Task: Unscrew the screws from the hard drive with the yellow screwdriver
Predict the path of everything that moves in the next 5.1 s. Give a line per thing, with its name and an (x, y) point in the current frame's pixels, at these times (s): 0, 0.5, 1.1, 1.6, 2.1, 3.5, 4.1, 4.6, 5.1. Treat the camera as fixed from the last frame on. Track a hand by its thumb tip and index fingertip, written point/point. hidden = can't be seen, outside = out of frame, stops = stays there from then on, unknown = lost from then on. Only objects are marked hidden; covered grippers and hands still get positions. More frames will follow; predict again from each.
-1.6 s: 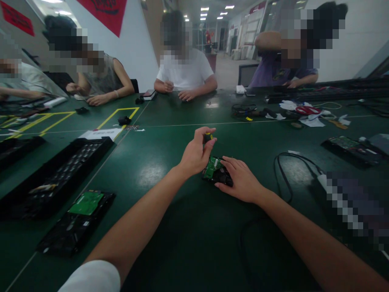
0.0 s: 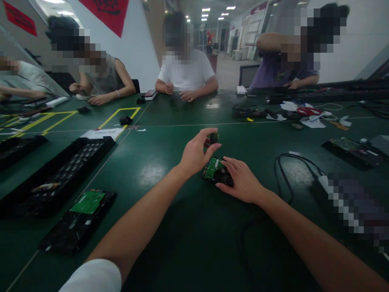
left hand: (218, 145)/(216, 131) (214, 145)/(219, 128) (216, 153)/(222, 131) (216, 152)/(220, 129) (210, 152)/(215, 128) (214, 151)/(217, 129) stops

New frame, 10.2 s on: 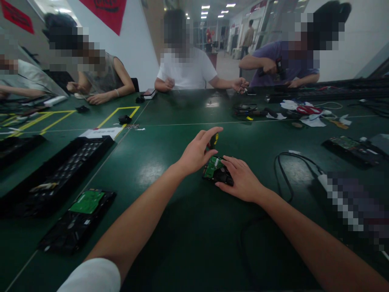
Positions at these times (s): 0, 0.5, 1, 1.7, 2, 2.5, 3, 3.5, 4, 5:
left hand: (214, 150)/(222, 129) (216, 151)/(217, 129) (214, 149)/(222, 131) (214, 150)/(217, 125) (214, 150)/(215, 126) (218, 146)/(214, 130) (213, 141)/(215, 129) (215, 145)/(216, 130) (216, 146)/(217, 128) (213, 143)/(216, 127)

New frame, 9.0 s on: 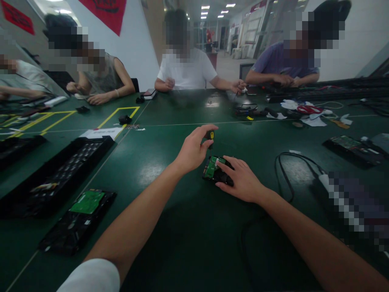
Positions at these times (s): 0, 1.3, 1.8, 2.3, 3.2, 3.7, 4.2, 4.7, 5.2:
left hand: (209, 140)/(218, 128) (213, 137)/(219, 131) (216, 136)/(217, 133) (212, 133)/(215, 133) (218, 136)/(219, 133) (214, 131)/(215, 134) (215, 133)/(216, 132) (218, 134)/(218, 137) (213, 131)/(213, 132)

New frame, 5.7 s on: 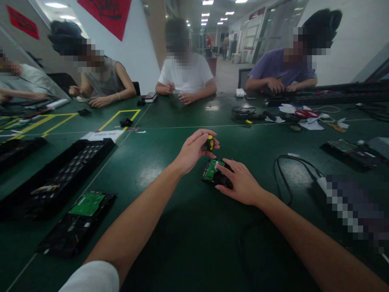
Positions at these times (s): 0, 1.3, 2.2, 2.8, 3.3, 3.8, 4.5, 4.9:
yellow and black screwdriver: (210, 144) (213, 147) (214, 147) (217, 147) (220, 147) (221, 146) (226, 149) (229, 149)
left hand: (210, 135)/(215, 135) (219, 140)/(220, 140) (217, 138)/(218, 140) (220, 139)/(220, 141) (220, 139)/(221, 140) (224, 142)/(226, 133) (224, 147)/(234, 141) (232, 151)/(236, 144)
right hand: (218, 187)/(216, 166) (218, 187)/(217, 166) (218, 187)/(216, 167) (219, 187)/(217, 167) (220, 187)/(219, 166) (225, 191)/(221, 169) (228, 192)/(223, 171) (229, 192)/(224, 171)

